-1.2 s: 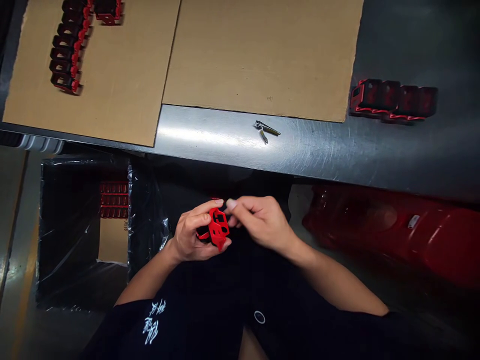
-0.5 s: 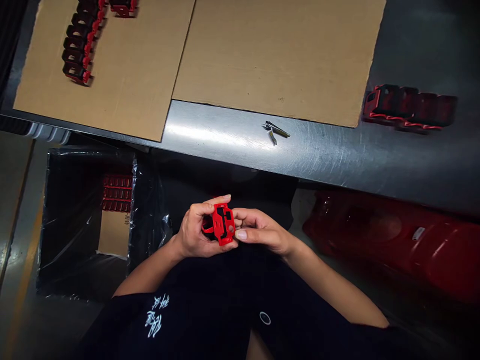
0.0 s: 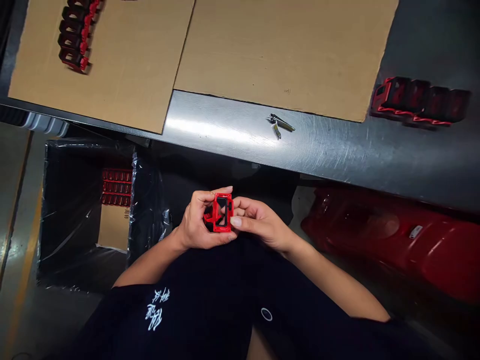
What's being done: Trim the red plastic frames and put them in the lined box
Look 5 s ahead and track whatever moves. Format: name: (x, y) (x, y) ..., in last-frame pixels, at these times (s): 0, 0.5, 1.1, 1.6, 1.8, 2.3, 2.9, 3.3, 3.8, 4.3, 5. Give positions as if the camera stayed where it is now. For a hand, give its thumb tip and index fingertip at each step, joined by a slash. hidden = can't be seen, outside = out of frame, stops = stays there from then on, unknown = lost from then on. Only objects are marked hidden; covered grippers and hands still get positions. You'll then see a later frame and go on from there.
red and black plastic frame: (223, 213) (224, 213) (225, 209) (228, 203) (228, 201) (229, 202) (195, 221) (129, 211) (146, 221) (154, 217) hidden
red and black plastic frame: (209, 217) (210, 216) (210, 211) (211, 211) (210, 211) (207, 209) (182, 219) (116, 221) hidden hidden (196, 187)
left hand: (236, 241)/(217, 198) (238, 237)/(219, 197) (238, 237)/(218, 195) (232, 232)/(219, 194) (229, 228)/(220, 194) (224, 215)/(216, 199) (194, 225)/(195, 212) (126, 221)/(126, 208) (148, 220)/(148, 219) (156, 216)/(156, 215) (186, 170)/(195, 170)
right hand: (230, 219)/(226, 216) (229, 221)/(225, 214) (229, 213)/(227, 210) (233, 208)/(227, 198) (234, 208)/(229, 196) (229, 212)/(227, 199) (206, 222)/(194, 218) (179, 223)/(169, 213) (203, 204)/(209, 198) (197, 206)/(205, 201) (195, 205)/(204, 199)

